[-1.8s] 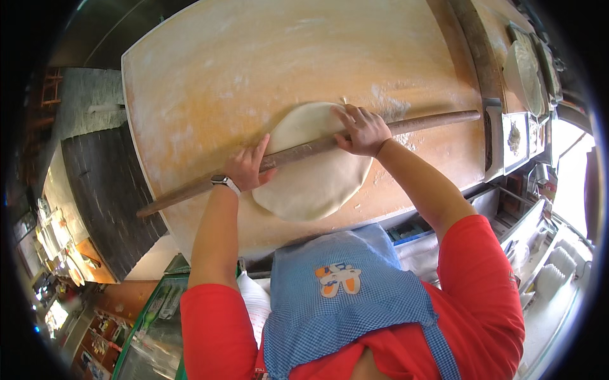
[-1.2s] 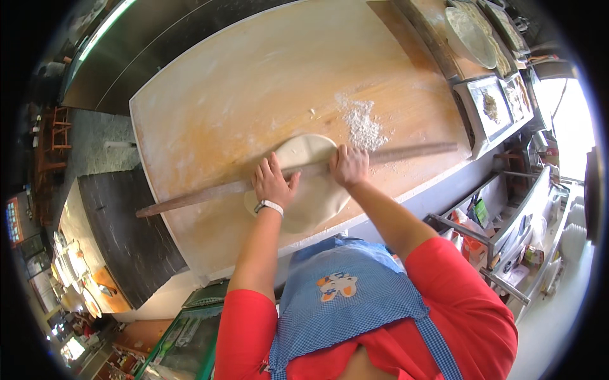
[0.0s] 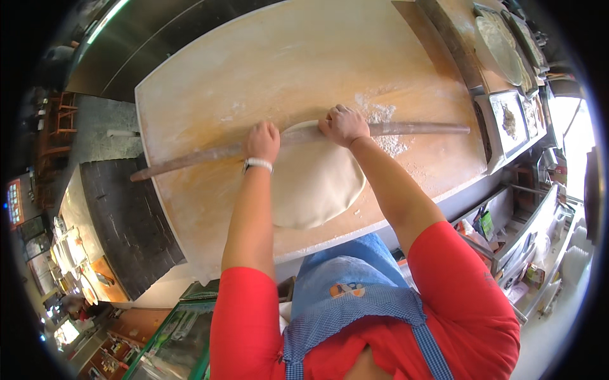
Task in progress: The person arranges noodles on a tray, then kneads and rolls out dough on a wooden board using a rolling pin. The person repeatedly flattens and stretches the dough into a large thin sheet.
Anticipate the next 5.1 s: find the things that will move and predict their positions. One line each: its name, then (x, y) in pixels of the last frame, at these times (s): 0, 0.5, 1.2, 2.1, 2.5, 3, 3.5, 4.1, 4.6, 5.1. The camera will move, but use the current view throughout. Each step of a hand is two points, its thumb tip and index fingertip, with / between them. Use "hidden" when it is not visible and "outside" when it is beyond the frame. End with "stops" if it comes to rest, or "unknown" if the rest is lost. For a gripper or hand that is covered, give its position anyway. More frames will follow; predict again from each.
long wooden rolling pin: (301, 136) (320, 194) (297, 159) (301, 153) (296, 136) (309, 174) (304, 177) (288, 148) (303, 164) (295, 145)
flat round sheet of dough: (310, 176) (310, 186) (303, 178) (307, 188) (306, 180) (309, 180) (308, 184) (302, 175) (310, 191) (305, 188)
left hand: (273, 123)/(267, 125) (275, 200)/(254, 185) (268, 167)/(264, 138) (301, 142)/(292, 130) (293, 114)/(285, 112) (257, 194)/(240, 184) (275, 195)/(256, 167) (249, 152)/(244, 127) (290, 158)/(274, 138) (278, 130)/(272, 126)
right hand: (324, 118)/(332, 116) (360, 166)/(359, 147) (320, 143)/(322, 122) (308, 144)/(311, 137) (306, 119)/(310, 115) (336, 147)/(341, 146) (329, 160)/(325, 133) (305, 132)/(308, 113) (316, 157)/(317, 138) (290, 137)/(294, 120)

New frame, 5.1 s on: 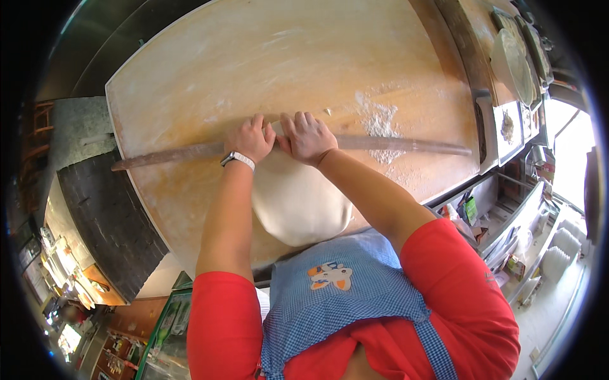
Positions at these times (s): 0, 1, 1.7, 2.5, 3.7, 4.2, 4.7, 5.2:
long wooden rolling pin: (287, 143) (318, 197) (297, 154) (335, 169) (309, 146) (315, 190) (293, 162) (291, 141)
flat round sheet of dough: (298, 188) (313, 188) (300, 174) (302, 194) (300, 178) (303, 184) (295, 177) (297, 164)
left hand: (268, 125)/(261, 121) (284, 201)/(260, 187) (266, 167)/(265, 135) (296, 152)/(292, 130) (250, 154)/(235, 146) (262, 199)/(242, 180) (252, 181)/(245, 148) (266, 153)/(239, 134)
right hand: (281, 136)/(286, 116) (367, 168)/(368, 152) (333, 137)/(336, 111) (324, 161)/(338, 150) (329, 135)/(334, 131) (352, 165)/(352, 141) (325, 142)/(324, 118) (312, 123)/(321, 111)

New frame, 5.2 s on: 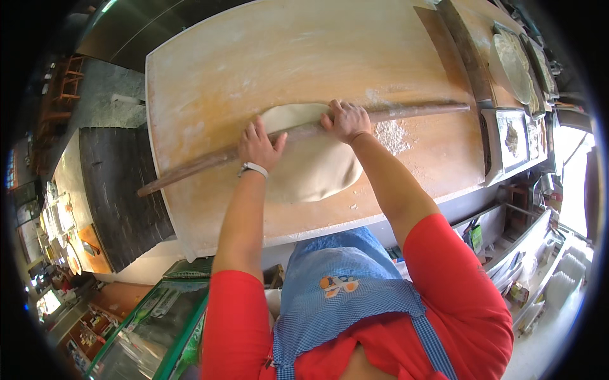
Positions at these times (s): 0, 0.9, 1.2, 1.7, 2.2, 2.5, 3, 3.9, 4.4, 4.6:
long wooden rolling pin: (303, 131) (295, 146) (291, 134) (340, 134) (313, 142) (307, 132) (311, 115) (308, 186) (300, 163) (300, 154)
flat round sheet of dough: (306, 154) (312, 178) (308, 176) (336, 153) (311, 173) (312, 168) (315, 164) (308, 153) (304, 140) (304, 138)
left hand: (279, 139)/(257, 118) (280, 137)/(269, 124) (278, 117)/(268, 108) (304, 136)/(277, 115) (308, 131)/(297, 112) (303, 115)/(295, 110) (296, 85)/(283, 85) (260, 190)/(248, 169) (254, 170)/(248, 147) (251, 164)/(249, 141)
right hand: (323, 117)/(333, 108) (303, 135)/(307, 121) (300, 122)/(307, 111) (383, 134)/(382, 123) (351, 143)/(356, 122) (341, 134)/(348, 115) (341, 111)/(350, 93) (366, 163)/(363, 141) (359, 146)/(356, 131) (355, 138)/(355, 126)

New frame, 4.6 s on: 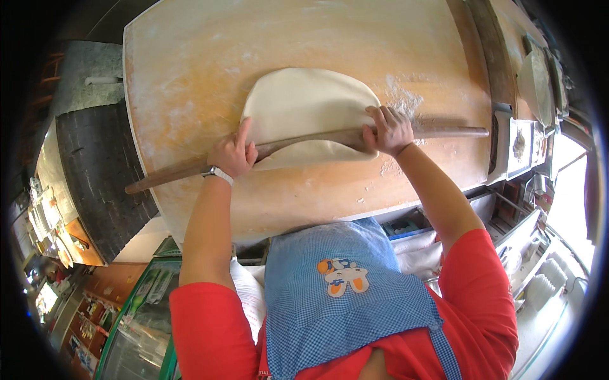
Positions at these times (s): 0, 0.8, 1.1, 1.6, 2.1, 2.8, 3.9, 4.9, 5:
long wooden rolling pin: (306, 137) (301, 120) (297, 104) (308, 112) (311, 125) (314, 101) (330, 105) (313, 178) (305, 172)
flat round sheet of dough: (311, 118) (308, 109) (305, 107) (313, 119) (314, 145) (315, 136) (311, 145) (303, 144) (301, 140)
left hand: (249, 143)/(247, 118) (262, 117)/(246, 89) (259, 108)/(259, 76) (276, 108)/(255, 86) (286, 120)/(279, 86) (297, 92)/(280, 80) (299, 81)/(292, 64) (275, 186)/(252, 165) (274, 187)/(260, 159)
right hand: (369, 124)/(371, 111) (359, 102)/(366, 75) (350, 88)/(358, 64) (355, 100)/(363, 97) (338, 121)/(343, 98) (332, 95)/(344, 93) (309, 88)/(327, 78) (351, 152)/(350, 127) (348, 148)/(345, 122)

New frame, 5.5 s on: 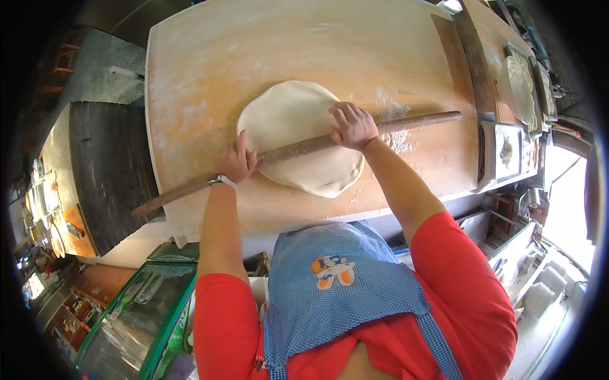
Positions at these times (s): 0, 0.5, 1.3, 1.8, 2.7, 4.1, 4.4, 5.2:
long wooden rolling pin: (299, 149) (297, 142) (287, 106) (312, 141) (315, 113) (308, 125) (315, 167) (300, 124)
flat round sheet of dough: (300, 138) (299, 140) (297, 128) (315, 164) (312, 157) (307, 155) (309, 166) (308, 154)
left hand: (253, 156)/(244, 134) (262, 142)/(242, 119) (259, 102)/(244, 86) (298, 127)/(291, 102) (303, 91)/(292, 83) (263, 117)/(254, 107) (270, 164)/(255, 145) (270, 131)/(277, 104)
right hand: (334, 130)/(333, 110) (331, 128)/(331, 102) (322, 90)/(329, 83) (341, 138)/(350, 117) (332, 103)/(341, 101) (338, 110)/(343, 115) (352, 149)/(358, 133) (330, 113)/(336, 99)

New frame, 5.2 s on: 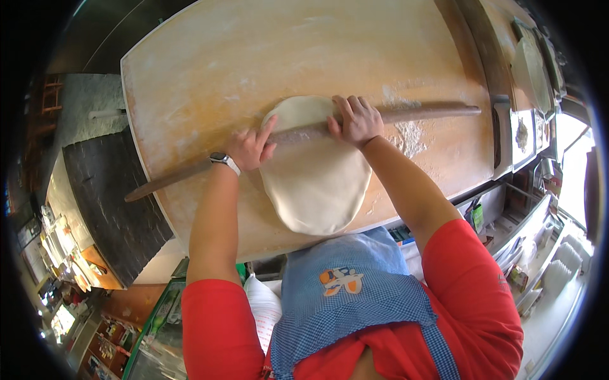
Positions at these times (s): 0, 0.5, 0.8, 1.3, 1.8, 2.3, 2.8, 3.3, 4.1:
long wooden rolling pin: (301, 134) (321, 144) (323, 139) (326, 117) (306, 128) (354, 182) (328, 161) (310, 143) (331, 142)
flat round sheet of dough: (315, 165) (317, 179) (312, 185) (308, 177) (302, 166) (331, 176) (328, 168) (320, 164) (320, 175)
left hand: (270, 145)/(273, 115) (313, 137)/(294, 110) (309, 133)/(301, 104) (296, 102)/(289, 91) (258, 150)/(236, 125) (283, 197)/(263, 181) (288, 176)/(272, 144) (276, 146)/(274, 118) (329, 134)/(323, 104)
right hand: (333, 117)/(337, 100) (342, 134)/(352, 127) (321, 133)/(328, 112) (306, 110)/(318, 93) (322, 114)/(329, 109) (379, 167)/(389, 146) (371, 139)/(370, 115) (360, 122)/(362, 104) (341, 137)/(350, 120)

